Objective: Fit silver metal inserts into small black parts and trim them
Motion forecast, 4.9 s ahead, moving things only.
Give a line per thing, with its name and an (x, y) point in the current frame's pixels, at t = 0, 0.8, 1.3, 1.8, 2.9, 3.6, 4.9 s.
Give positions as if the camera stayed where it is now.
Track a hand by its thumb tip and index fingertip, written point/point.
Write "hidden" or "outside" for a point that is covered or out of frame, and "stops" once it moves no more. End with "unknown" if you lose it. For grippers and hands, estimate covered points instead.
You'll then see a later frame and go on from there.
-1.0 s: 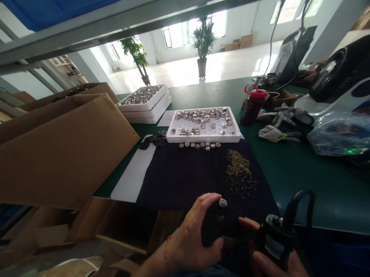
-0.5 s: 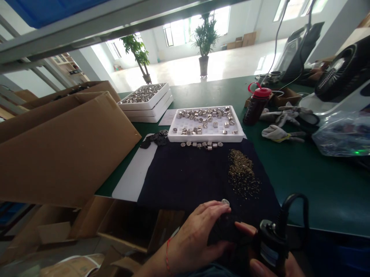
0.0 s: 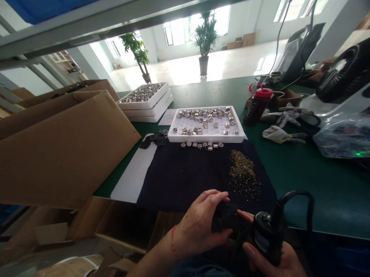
black electric rotary tool: hidden (259, 234) (260, 236) (336, 245) (313, 214) (299, 208) (279, 192)

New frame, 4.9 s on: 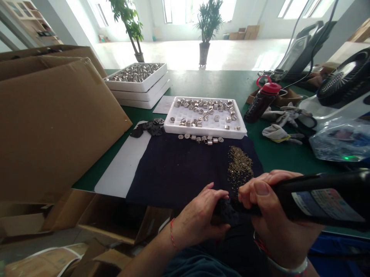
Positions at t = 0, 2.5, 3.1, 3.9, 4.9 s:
black electric rotary tool: (301, 200) (369, 245) (357, 228) (338, 216) (313, 222)
small black plastic part: (228, 212) (221, 207) (227, 208) stops
left hand: (227, 229)/(230, 197) (222, 235)/(222, 227) (227, 233)/(230, 193) (225, 226)/(230, 197) (229, 228)/(229, 196)
right hand: (249, 180)/(262, 184) outside (344, 210)/(362, 203) (325, 200)/(342, 192) (316, 209)/(326, 205)

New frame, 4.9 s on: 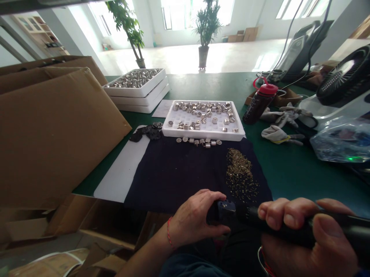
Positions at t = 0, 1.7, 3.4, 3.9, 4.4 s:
black electric rotary tool: (309, 228) (353, 230) (320, 218) (315, 221) (299, 220)
right hand: (311, 214)/(322, 210) (352, 216)/(368, 210) (324, 208)/(340, 199) (321, 208)/(339, 200) (297, 205)/(317, 199)

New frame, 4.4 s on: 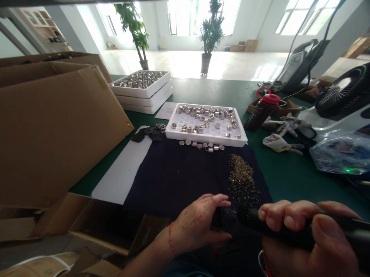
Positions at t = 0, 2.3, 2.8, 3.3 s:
black electric rotary tool: (309, 231) hidden hidden (316, 222)
silver metal insert: hidden hidden (181, 143) (223, 211)
left hand: (229, 243)/(229, 202) outside (184, 145)/(181, 141) (216, 212)/(226, 202)

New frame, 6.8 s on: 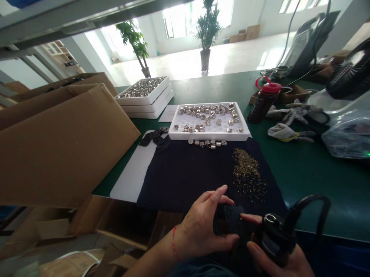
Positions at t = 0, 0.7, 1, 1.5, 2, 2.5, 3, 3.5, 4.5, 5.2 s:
black electric rotary tool: (275, 239) (269, 233) (277, 235) (369, 228) (357, 207) (341, 215) (313, 217) (311, 217) (300, 212) (294, 203)
left hand: (235, 239)/(227, 188) (235, 236)/(229, 188) (233, 234)/(229, 190) (227, 229)/(230, 191) (228, 231)/(232, 192) (231, 232)/(231, 192) (234, 235)/(231, 192) (234, 233)/(231, 192) (236, 238)/(232, 194) (237, 237)/(233, 196)
right hand: (246, 239)/(241, 220) (244, 234)/(241, 214) (252, 232)/(250, 217) outside (337, 184)/(350, 177) (346, 194)/(362, 186) (320, 203)/(328, 196) (314, 201)/(324, 195) (283, 193)/(304, 195) (258, 183)/(273, 191)

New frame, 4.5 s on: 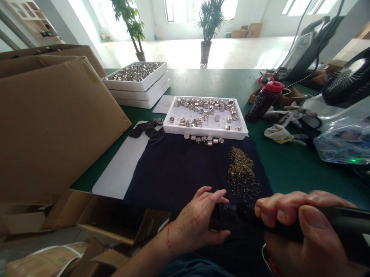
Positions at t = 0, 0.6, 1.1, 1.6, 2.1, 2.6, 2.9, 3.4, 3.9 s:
black electric rotary tool: (309, 223) (306, 215) (295, 206) (300, 212) outside outside (334, 226) (306, 202) (300, 200)
left hand: (227, 237)/(228, 194) (229, 236)/(228, 196) (229, 238)/(229, 197) (228, 235)/(228, 197) (220, 230)/(229, 195) (222, 230)/(229, 198) (226, 233)/(229, 197) (229, 236)/(229, 197) (230, 238)/(229, 196)
right hand: (291, 201)/(315, 204) (264, 189)/(281, 198) (248, 185)/(265, 186) (285, 191)/(307, 187) (368, 209)/outside (365, 212)/outside (342, 204)/(353, 196) (276, 180)/(286, 175) (271, 178)/(281, 174)

